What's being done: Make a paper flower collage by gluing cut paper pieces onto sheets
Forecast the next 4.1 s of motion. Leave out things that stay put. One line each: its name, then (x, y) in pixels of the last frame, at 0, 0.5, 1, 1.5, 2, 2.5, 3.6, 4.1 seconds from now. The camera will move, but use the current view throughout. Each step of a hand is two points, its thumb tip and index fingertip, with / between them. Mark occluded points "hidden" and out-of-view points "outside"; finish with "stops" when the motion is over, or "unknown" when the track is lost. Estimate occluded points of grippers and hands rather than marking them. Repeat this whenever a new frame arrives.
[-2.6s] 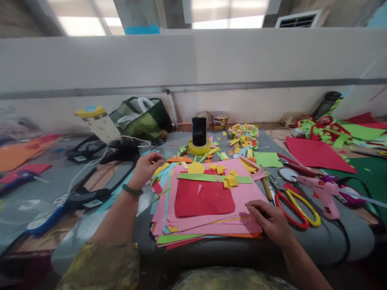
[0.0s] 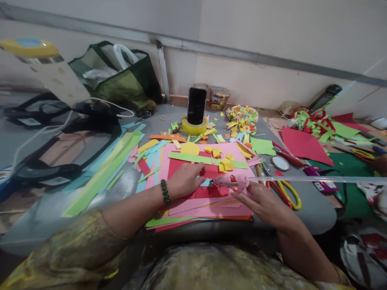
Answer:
pink hot glue gun: (235, 181) (240, 190) (325, 177) (314, 179) (310, 179) stops
short light blue paper strip: (206, 183) (208, 182) (207, 162) (209, 165) (211, 165) (217, 179) (219, 182) (218, 188)
left hand: (202, 178)/(204, 176) (203, 177)/(205, 176) (212, 164)/(210, 163) (214, 166)/(204, 170) (215, 166)/(205, 173) (219, 179)/(212, 186) (216, 186)/(215, 194) (214, 188)/(216, 195)
right hand: (232, 190)/(247, 203) (238, 200)/(248, 212) (304, 175)/(302, 179) (296, 180)/(300, 186) (304, 196)/(310, 203) (227, 186)/(218, 188) (217, 184)/(227, 187) (218, 183)/(221, 174)

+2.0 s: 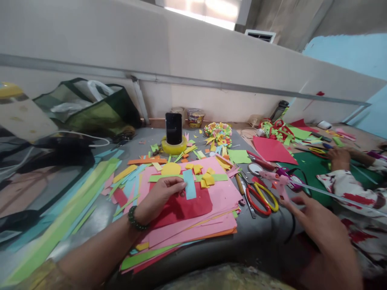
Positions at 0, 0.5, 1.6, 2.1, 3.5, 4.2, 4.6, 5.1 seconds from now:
short light blue paper strip: (189, 184) (197, 196) (201, 199) (201, 205) (210, 194) stops
light green paper strip: hidden hidden hidden hidden hidden (142, 159) (141, 155) (152, 160)
left hand: (192, 185)/(184, 192) (197, 196)/(192, 205) (196, 204)/(196, 212) (195, 207)/(198, 214) (130, 177)/(133, 181) (130, 166)/(131, 171) (124, 159)/(123, 163) (143, 170)/(138, 173)
right hand: (277, 196)/(284, 202) (206, 202)/(198, 205) (198, 202)/(208, 203) (198, 201)/(202, 190) (219, 179)/(218, 179) stops

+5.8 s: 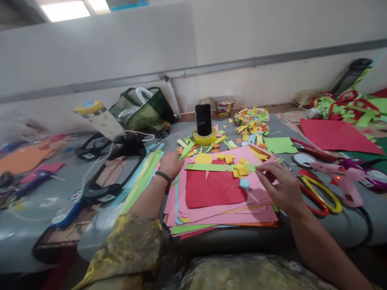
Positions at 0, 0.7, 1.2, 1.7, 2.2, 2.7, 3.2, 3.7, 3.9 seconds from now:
pink hot glue gun: (343, 176) (343, 176) (343, 176) (343, 176) (343, 176) (369, 178) (248, 188) (250, 191) (246, 187)
short light blue paper strip: hidden (202, 156) (235, 174) (225, 192) (224, 187) stops
light green paper strip: (186, 151) (201, 142) (203, 153) (189, 174) stops
left hand: (182, 158)/(180, 158) (200, 158)/(192, 162) (197, 164)/(188, 170) (227, 190)/(218, 197) (220, 187)/(218, 192) (221, 189)/(224, 195) stops
right hand: (257, 170)/(254, 172) (253, 167)/(250, 165) (246, 172)/(248, 158) (239, 191)/(236, 177) (355, 182)/(371, 188) (328, 179)/(318, 177) (245, 197)/(270, 214) stops

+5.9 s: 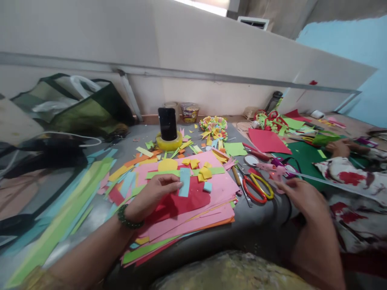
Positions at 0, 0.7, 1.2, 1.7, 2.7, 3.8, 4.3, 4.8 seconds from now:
short light blue paper strip: (184, 182) (190, 188) (194, 190) (194, 190) (215, 181) stops
left hand: (188, 184)/(178, 190) (191, 188)/(184, 195) (188, 193)/(190, 202) (189, 194)/(192, 203) (184, 187)/(188, 189) (128, 172)/(126, 176) (127, 176)/(124, 182) (114, 174)/(120, 166)
right hand: (272, 179)/(286, 189) (195, 196)/(193, 202) (191, 190)/(201, 192) (192, 189)/(200, 192) (212, 181)/(213, 168) (221, 170)/(222, 171) (226, 169)/(224, 168) (225, 171)/(223, 172)

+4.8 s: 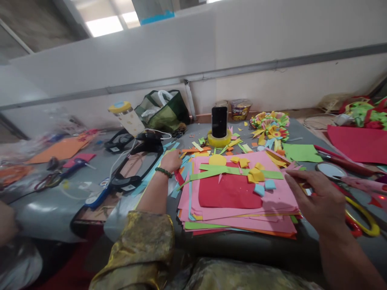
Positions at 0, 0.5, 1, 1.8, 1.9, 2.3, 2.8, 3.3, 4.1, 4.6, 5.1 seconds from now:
pink hot glue gun: (375, 188) (375, 188) (375, 188) (375, 188) (375, 188) (375, 188) outside outside hidden outside (370, 212)
short light blue paper strip: (270, 184) (270, 184) (270, 184) (270, 184) (270, 184) hidden hidden hidden (252, 149) (247, 155) (253, 164)
short light blue paper strip: hidden hidden hidden (180, 160) (185, 153) (234, 187) stops
left hand: (178, 160)/(181, 155) (182, 163)/(182, 164) (182, 164)/(181, 166) (179, 156)/(181, 160) (183, 153)/(184, 155) (235, 188)/(230, 192) (234, 187)/(236, 188) (248, 185)/(248, 175) (256, 156)/(253, 156) (245, 158)/(245, 159) (231, 191)/(234, 188)
right hand: (286, 176)/(282, 175) (286, 176)/(282, 176) (286, 177)/(280, 176) (304, 188)/(300, 186) (325, 195)/(321, 194) outside (385, 186)/(384, 202) outside outside unknown

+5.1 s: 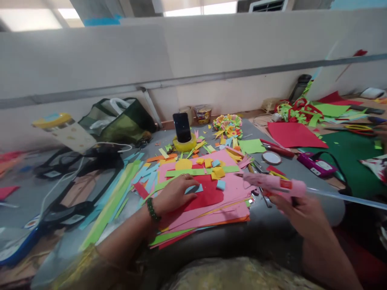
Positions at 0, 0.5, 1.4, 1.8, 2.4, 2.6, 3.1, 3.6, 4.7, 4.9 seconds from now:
pink hot glue gun: (278, 185) (210, 186) (213, 189) (286, 167) (303, 166) stops
short light blue paper strip: (194, 189) (191, 188) (191, 190) (190, 189) (193, 188) (192, 186) (190, 182) (187, 181) (196, 186) (197, 186)
left hand: (196, 193)/(200, 190) (195, 194)/(198, 198) (194, 194)/(195, 198) (190, 192)/(190, 194) (194, 189)/(188, 193) (193, 187)/(189, 192) (198, 182)/(191, 187) (196, 181)/(194, 188) (199, 192)/(202, 197) (199, 193)/(203, 196)
right hand: (267, 191)/(273, 201) (216, 191)/(222, 201) (215, 195)/(229, 203) (272, 171)/(277, 179) (290, 167)/(299, 175) (301, 175)/(314, 184) (203, 187)/(195, 189) (198, 189)/(196, 192) (200, 186)/(206, 182) (201, 187)/(205, 179)

